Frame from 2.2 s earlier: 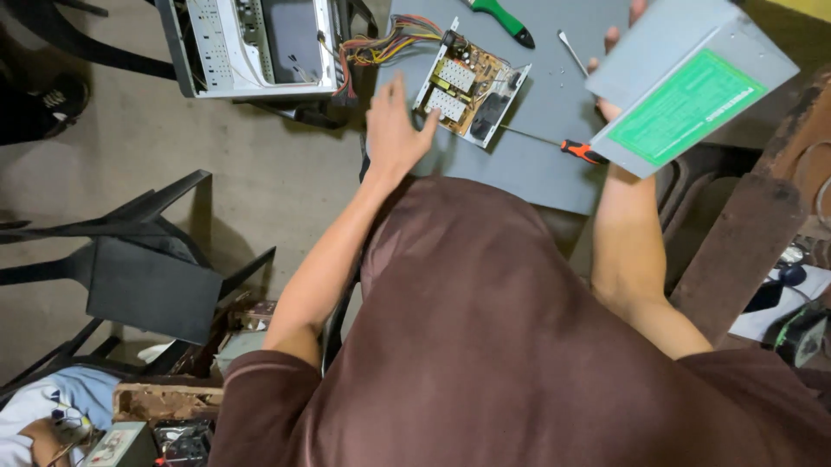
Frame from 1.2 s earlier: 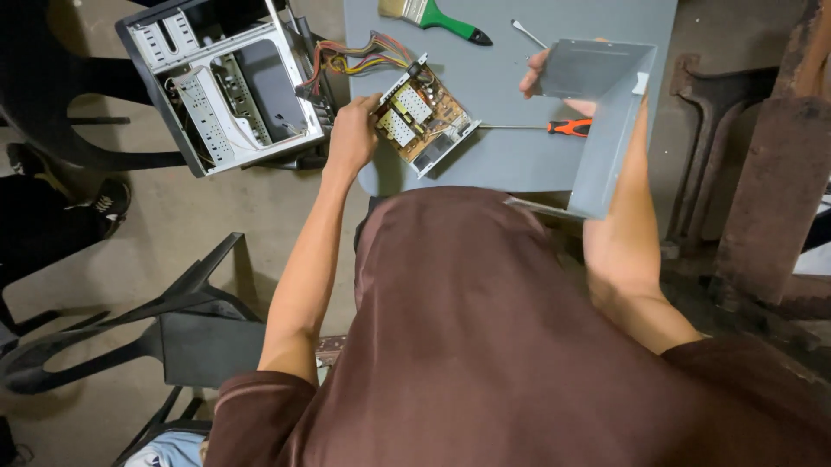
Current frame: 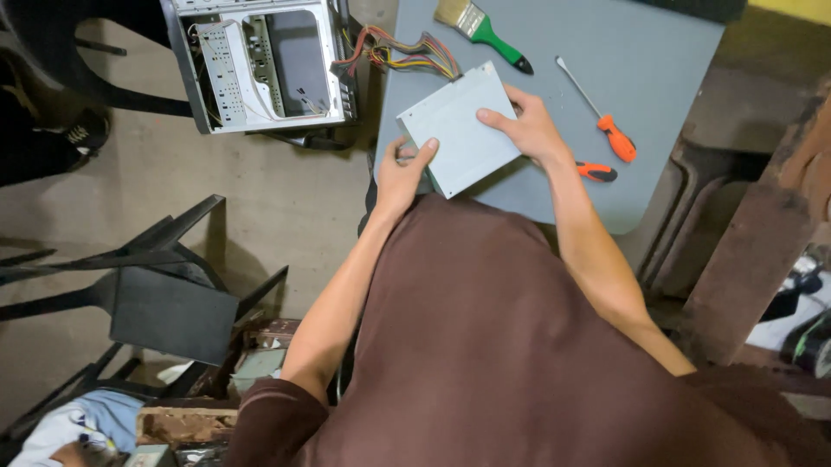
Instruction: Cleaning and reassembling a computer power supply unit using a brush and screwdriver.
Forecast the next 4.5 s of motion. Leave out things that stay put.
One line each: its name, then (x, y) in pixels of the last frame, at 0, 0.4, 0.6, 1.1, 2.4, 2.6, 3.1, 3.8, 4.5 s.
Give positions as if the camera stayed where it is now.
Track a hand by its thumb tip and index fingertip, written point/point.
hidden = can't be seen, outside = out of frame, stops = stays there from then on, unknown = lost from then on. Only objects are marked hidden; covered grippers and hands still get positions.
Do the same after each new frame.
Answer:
left hand: (433, 143)/(408, 135) (433, 137)/(409, 141) (432, 136)/(410, 138) (424, 142)/(412, 137) (434, 134)/(429, 134) (434, 133)/(431, 134) (426, 136)/(428, 142) (442, 135)/(435, 136) (446, 135)/(435, 134)
right hand: (479, 111)/(479, 89) (466, 113)/(482, 87) (465, 114)/(483, 87) (466, 115)/(471, 89) (509, 134)/(498, 124) (509, 138)/(499, 127) (528, 109)/(501, 128) (499, 146)/(493, 131) (506, 132)/(499, 120)

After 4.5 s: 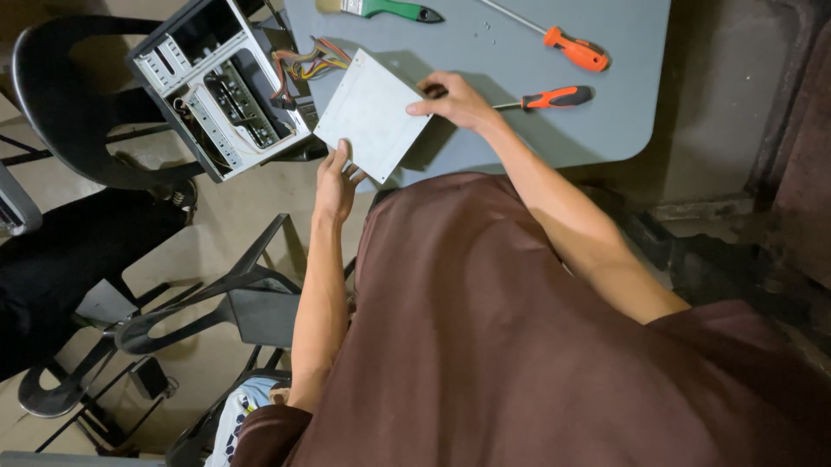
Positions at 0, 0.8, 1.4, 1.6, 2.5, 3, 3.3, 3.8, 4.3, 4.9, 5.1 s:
gray metal power supply cover with green label: (374, 114) (376, 111) (378, 113) (376, 111) (364, 125) (368, 125) (367, 126) (371, 126) (368, 125) (359, 136) (359, 136)
left hand: (344, 140)/(355, 133) (355, 144)/(358, 133) (354, 143)/(353, 137) (352, 143)/(353, 135) (386, 186)/(307, 110) (375, 171)/(316, 110) (382, 181)/(310, 109) (380, 184)/(307, 118) (359, 134)/(328, 124) (337, 157)/(317, 140) (337, 159)/(325, 144)
right hand: (409, 111)/(414, 93) (410, 101)/(414, 91) (407, 100)/(402, 71) (406, 100)/(396, 71) (409, 160)/(359, 52) (367, 84)/(357, 68) (366, 78)/(361, 69) (378, 88)/(371, 58) (370, 105)/(372, 94) (370, 105)/(376, 105) (371, 104)/(373, 102)

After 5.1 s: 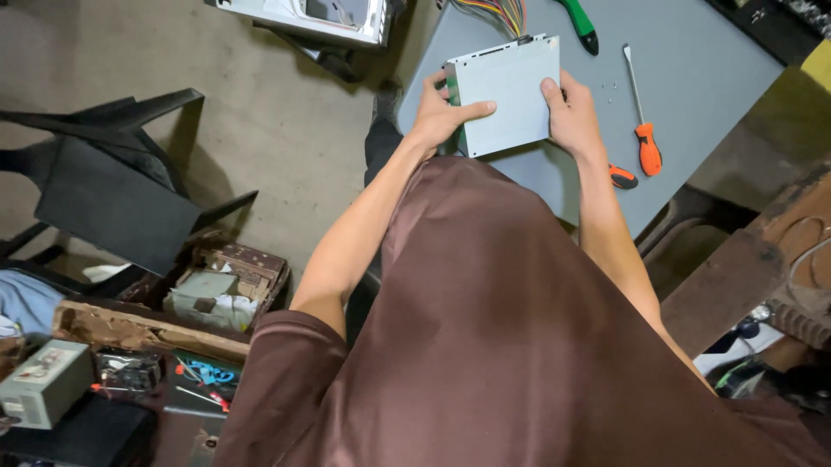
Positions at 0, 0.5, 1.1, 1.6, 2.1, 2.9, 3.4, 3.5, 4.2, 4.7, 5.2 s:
left hand: (492, 105)/(445, 75) (498, 106)/(448, 81) (511, 100)/(451, 87) (495, 98)/(449, 88) (477, 102)/(442, 86) (474, 105)/(440, 87) (470, 107)/(438, 89) (470, 107)/(438, 88) stops
right hand: (547, 80)/(534, 78) (553, 78)/(540, 81) (561, 67)/(551, 81) (557, 61)/(551, 71) (534, 71)/(536, 51) (529, 75)/(538, 46) (522, 80)/(529, 52) (521, 80)/(529, 51) (517, 79)/(524, 55) (521, 82)/(528, 62) (526, 77)/(526, 62)

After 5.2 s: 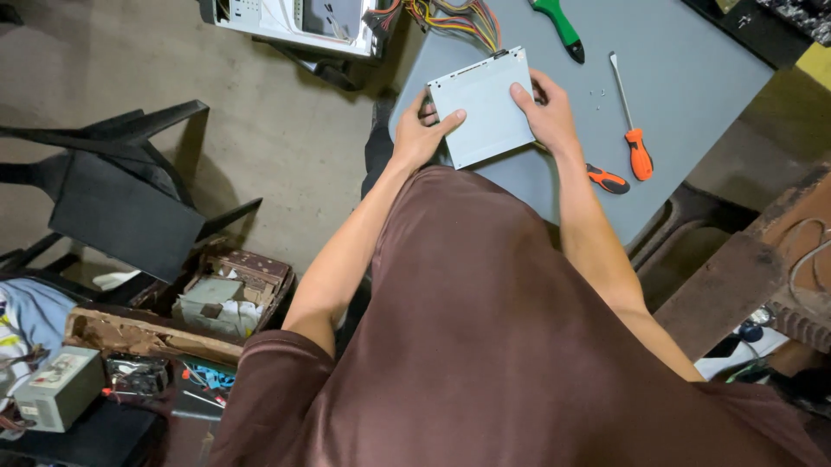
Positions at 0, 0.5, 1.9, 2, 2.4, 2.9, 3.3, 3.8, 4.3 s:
gray metal power supply cover with green label: (483, 109) (477, 115) (483, 113) (482, 109) (499, 115) (505, 119) stops
screwdriver with orange and black handle: (590, 170) (590, 170) (590, 170) (590, 170) (590, 170) (603, 175) (623, 218) (662, 195) (607, 179)
left hand: (463, 112)/(424, 86) (455, 106)/(428, 82) (458, 80)/(438, 56) (459, 75)/(440, 55) (477, 69)/(458, 59) (563, 92)/(571, 72) (580, 88)/(588, 88) (590, 98)/(594, 99) (559, 75)/(566, 65)
right hand: (513, 86)/(514, 71) (504, 102)/(514, 88) (513, 85)/(526, 62) (512, 86)/(524, 64) (664, 116)/(672, 102) (586, 177)/(585, 176) (606, 226)/(601, 223) (640, 195)/(636, 186) (589, 183)/(581, 175)

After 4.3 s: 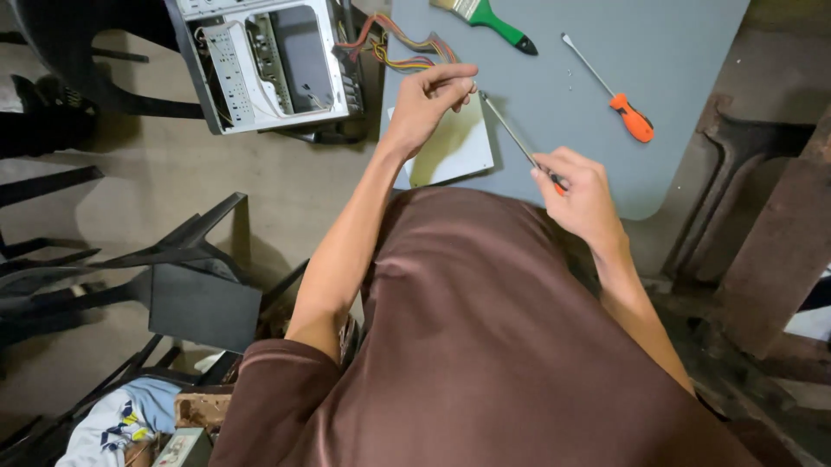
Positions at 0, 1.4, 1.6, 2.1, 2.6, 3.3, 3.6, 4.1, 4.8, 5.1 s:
screwdriver with orange and black handle: (536, 165) (547, 163) (556, 152) (542, 157) (544, 131) (540, 118) (540, 116) (540, 112) (537, 78) (528, 78)
left hand: (470, 83)/(478, 71) (470, 84)/(480, 78) (468, 77)/(479, 71) (474, 91)/(472, 95) (468, 93)/(478, 92) (466, 100)/(472, 90) (468, 97)/(472, 91) (469, 95)/(473, 92) (472, 99)/(467, 93) (468, 100)/(465, 92)
right hand: (540, 170)/(531, 164) (540, 158)/(522, 158) (547, 142)/(523, 148) (538, 148)/(517, 155) (535, 126)/(543, 148) (535, 109)/(525, 132) (533, 108)/(529, 131) (532, 104)/(527, 127) (558, 95)/(551, 66) (548, 66)/(558, 50)

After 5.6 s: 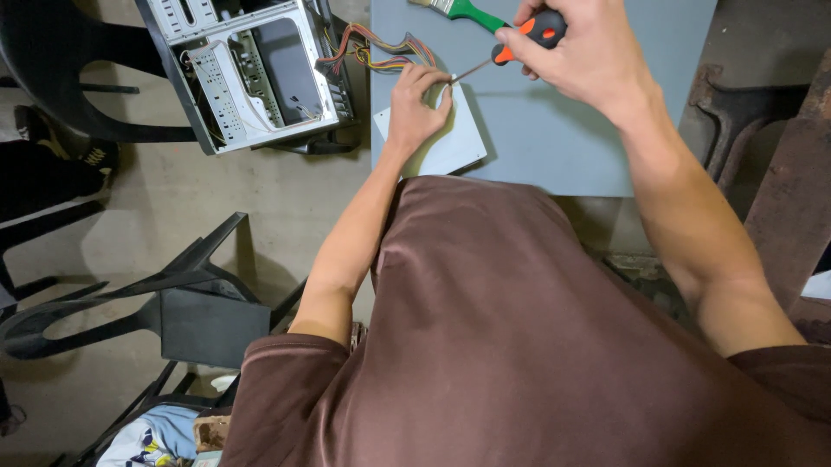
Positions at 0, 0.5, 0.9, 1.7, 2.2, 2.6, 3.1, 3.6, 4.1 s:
screwdriver with orange and black handle: (503, 54) (504, 56) (502, 61) (503, 63) (503, 68) (501, 70) (500, 69) (494, 66) (487, 62)
right hand: (504, 33)/(521, 32) (505, 35)/(523, 36) (503, 47)/(524, 43) (508, 54)/(526, 48) (506, 59)/(526, 51) (502, 67)/(522, 56) (504, 59)/(528, 53) (491, 55)/(522, 37) (491, 56)/(512, 42)

